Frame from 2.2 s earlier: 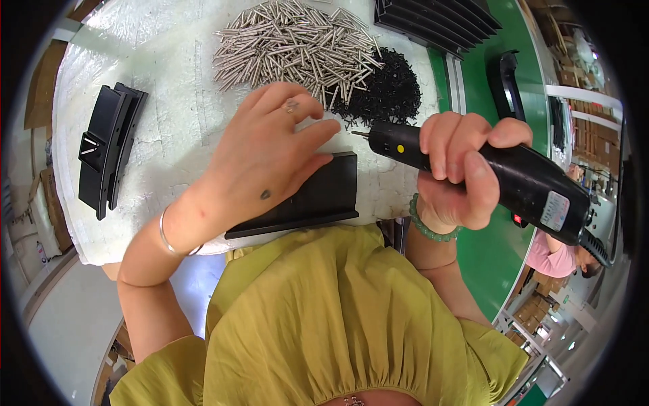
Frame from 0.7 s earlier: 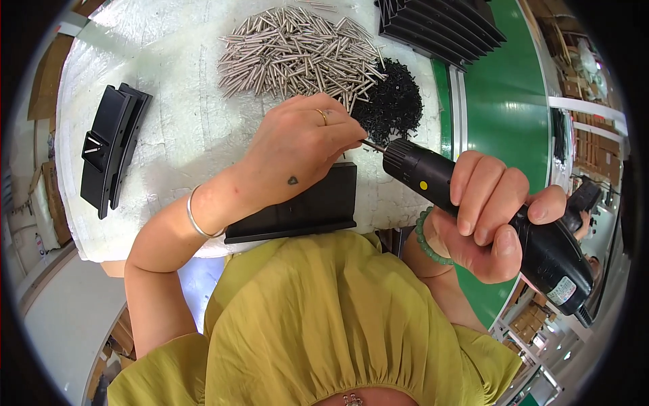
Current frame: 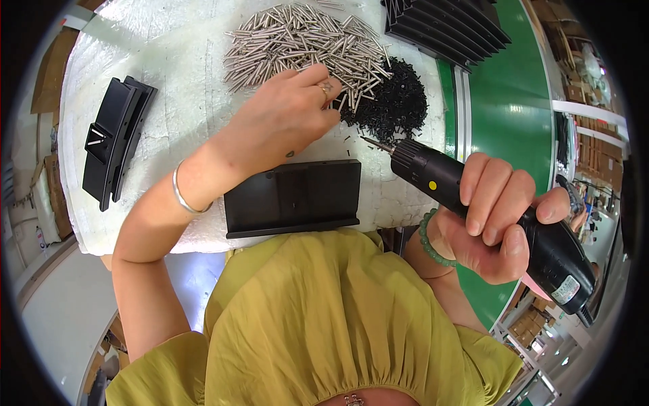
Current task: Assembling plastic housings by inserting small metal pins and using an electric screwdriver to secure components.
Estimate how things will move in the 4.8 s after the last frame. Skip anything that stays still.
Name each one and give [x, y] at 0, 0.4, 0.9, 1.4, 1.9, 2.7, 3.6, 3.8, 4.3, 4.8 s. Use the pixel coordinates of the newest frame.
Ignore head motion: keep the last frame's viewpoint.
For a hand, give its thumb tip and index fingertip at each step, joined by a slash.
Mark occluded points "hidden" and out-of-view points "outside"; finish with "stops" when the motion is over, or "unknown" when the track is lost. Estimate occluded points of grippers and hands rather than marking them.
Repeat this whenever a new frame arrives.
black electric screwdriver: [492, 211] [492, 221] [390, 235] [378, 238] [330, 235] [443, 111] [438, 106] [444, 118] [465, 172] [481, 213]
black plastic housing: [293, 198] [293, 198] [293, 198] [293, 198] [274, 201] [285, 204] stops
small metal pin: hidden [332, 127] [278, 176] [278, 178] [280, 179] [276, 194] stops
left hand: [310, 120]/[324, 114] [300, 133]/[307, 128] [271, 189]/[273, 179] [275, 194]/[276, 181] [280, 197]/[281, 187] [292, 192]/[284, 178] [312, 127]/[305, 121] [314, 128]/[310, 118] [314, 123]/[311, 116] [325, 143]/[332, 132]
right hand: [511, 246]/[547, 220] [508, 255]/[544, 227] [387, 287]/[438, 251] [367, 273]/[414, 240] [308, 272]/[341, 237] [419, 90]/[456, 47] [402, 88]/[441, 48] [416, 105]/[462, 64] [497, 198]/[541, 149] [517, 289]/[572, 237]

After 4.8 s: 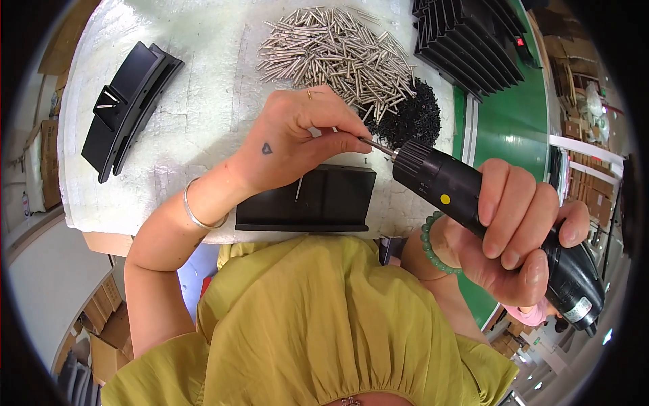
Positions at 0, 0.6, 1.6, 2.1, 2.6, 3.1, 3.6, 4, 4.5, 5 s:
black electric screwdriver: [503, 220] [502, 215] [450, 249] [434, 242] [426, 249] [425, 250] [398, 246] [424, 223] [473, 165] [513, 206]
black plastic housing: [305, 200] [305, 200] [305, 200] [305, 200] [305, 200] [305, 200] [314, 203] [315, 202] [306, 227] [288, 193]
left hand: [352, 146]/[362, 138] [338, 139]/[331, 134] [297, 181]/[308, 173] [298, 180]/[309, 173] [303, 182]/[310, 177] [304, 183]/[309, 177] [309, 189]/[315, 184] [317, 204]/[316, 188] [279, 240]/[291, 204] [352, 141]/[361, 126]
right hand: [527, 282]/[570, 239] [519, 239]/[556, 212] [434, 273]/[487, 243] [420, 266]/[471, 238] [406, 275]/[457, 255] [404, 275]/[456, 256] [360, 266]/[417, 242] [420, 255]/[466, 216] [459, 149]/[492, 117] [522, 222]/[568, 189]

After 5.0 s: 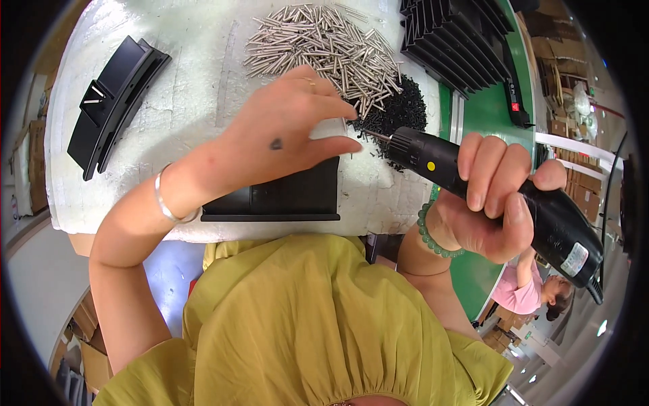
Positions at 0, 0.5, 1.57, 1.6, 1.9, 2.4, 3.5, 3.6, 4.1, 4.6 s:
black electric screwdriver: [501, 193] [519, 207] [506, 208] [506, 208] [496, 216] [378, 224] [281, 203] [276, 208] [466, 132] [481, 168]
black plastic housing: [276, 193] [276, 193] [276, 193] [276, 193] [276, 193] [276, 193] [267, 190] [264, 193] [274, 190] [294, 200]
small metal pin: hidden hidden hidden hidden [306, 121] [249, 162] [254, 164] [250, 166] [260, 176] [270, 186]
left hand: [335, 136]/[344, 121] [368, 133]/[375, 125] [318, 115]/[327, 117] [318, 115]/[326, 117] [277, 131]/[290, 123] [239, 179]/[244, 167] [261, 187]/[257, 184] [262, 187]/[258, 185] [268, 222]/[283, 162] [314, 152]/[324, 121]
right hand: [511, 209]/[556, 173] [534, 239]/[563, 214] [522, 230]/[551, 204] [521, 229]/[550, 203] [507, 250]/[544, 220] [370, 265]/[430, 223] [259, 235]/[276, 177] [258, 237]/[272, 189] [464, 117]/[492, 78] [503, 177]/[538, 130]

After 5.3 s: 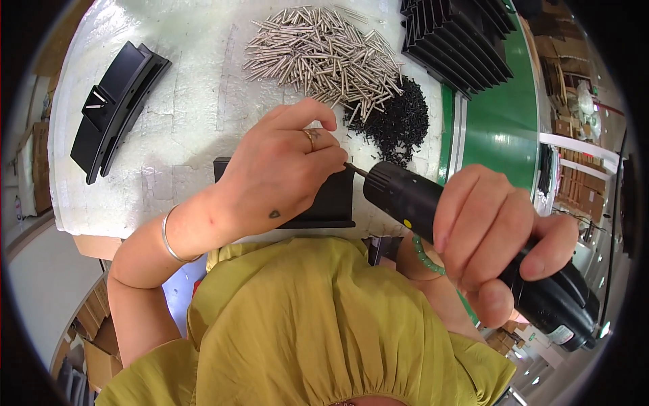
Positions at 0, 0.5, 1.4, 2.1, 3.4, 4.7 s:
black electric screwdriver: [487, 244] [500, 219] [440, 232] [417, 223] [517, 195] [507, 320]
black plastic housing: [309, 205] [309, 205] [309, 205] [309, 205] [244, 170] [461, 180]
pair of black plastic housings with pins: [116, 108] [116, 108] [116, 108] [116, 108] [116, 108] [473, 148]
small metal pin: [274, 188] [274, 188] hidden hidden [213, 174] hidden
small metal pin: hidden hidden [296, 170] [296, 169] [248, 153] hidden
left hand: [328, 167]/[336, 161] [323, 104]/[333, 102] [281, 179]/[284, 172] [283, 177]/[282, 172] [250, 214]/[263, 125] [411, 194]/[460, 123]
right hand: [472, 302]/[529, 269] [514, 246]/[559, 216] [428, 269]/[487, 226] [404, 257]/[455, 211] [547, 211]/[571, 177] [487, 338]/[513, 317]

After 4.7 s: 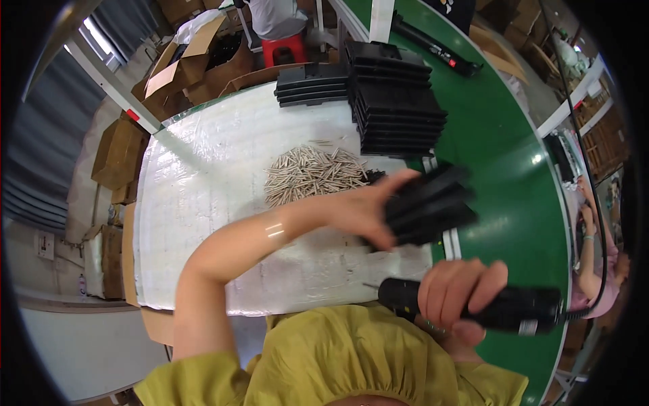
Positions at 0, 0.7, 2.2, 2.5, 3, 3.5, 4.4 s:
black electric screwdriver: [469, 304] [469, 259] [409, 233] [414, 246] [381, 267] [389, 252] [336, 257]
black plastic housing: [421, 221] [495, 331] [495, 331] hidden hidden hidden hidden
pair of black plastic housings with pins: [421, 193] [517, 314] [517, 314] hidden hidden hidden hidden
left hand: [389, 250]/[414, 180] [376, 113]/[376, 113] [326, 274]/[325, 239] [344, 255]/[342, 246] [337, 264]/[335, 253] [296, 189]/[301, 184] [295, 267]/[295, 262]
right hand: [453, 328]/[476, 300] [451, 283]/[467, 254] [413, 230]/[425, 196] [432, 262]/[444, 222] [381, 304]/[404, 263] [389, 269]/[410, 233] [344, 277]/[341, 240]

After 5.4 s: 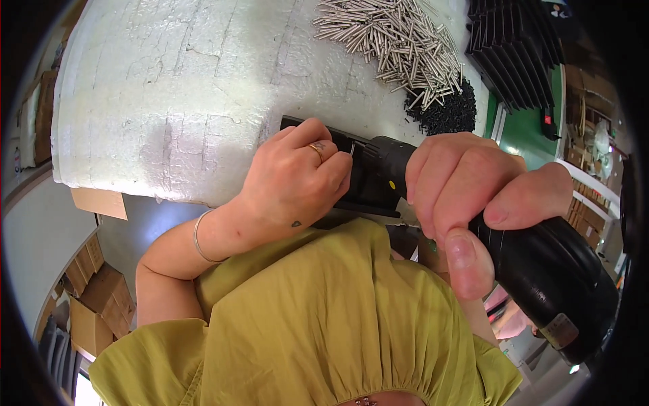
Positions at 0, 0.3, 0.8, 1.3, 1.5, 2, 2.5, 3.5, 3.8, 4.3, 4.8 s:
black electric screwdriver: [491, 231] [492, 227] [524, 154] [538, 244] [540, 248] [536, 249] [540, 244] [521, 244] [512, 243] [503, 235] [491, 240]
small metal pin: [352, 149] [348, 149] hidden hidden hidden [353, 165] [353, 165] hidden hidden hidden hidden
left hand: [338, 168]/[330, 172] [336, 170]/[327, 174] [347, 163]/[344, 159] [387, 147]/[396, 135] [391, 151]/[400, 141] [381, 110]/[390, 93] [343, 34]/[337, 26] [348, 147]/[356, 142] [342, 150]/[353, 143] [346, 150]/[353, 147] [345, 164]/[350, 160]
right hand: [429, 251]/[504, 219] [432, 244]/[503, 206] [510, 135]/[536, 113] [547, 289]/[582, 265] [544, 300]/[581, 276] [532, 283]/[569, 264] [539, 267]/[572, 247] [513, 278]/[556, 258] [495, 271]/[543, 246] [478, 259]/[528, 237] [446, 260]/[504, 235]

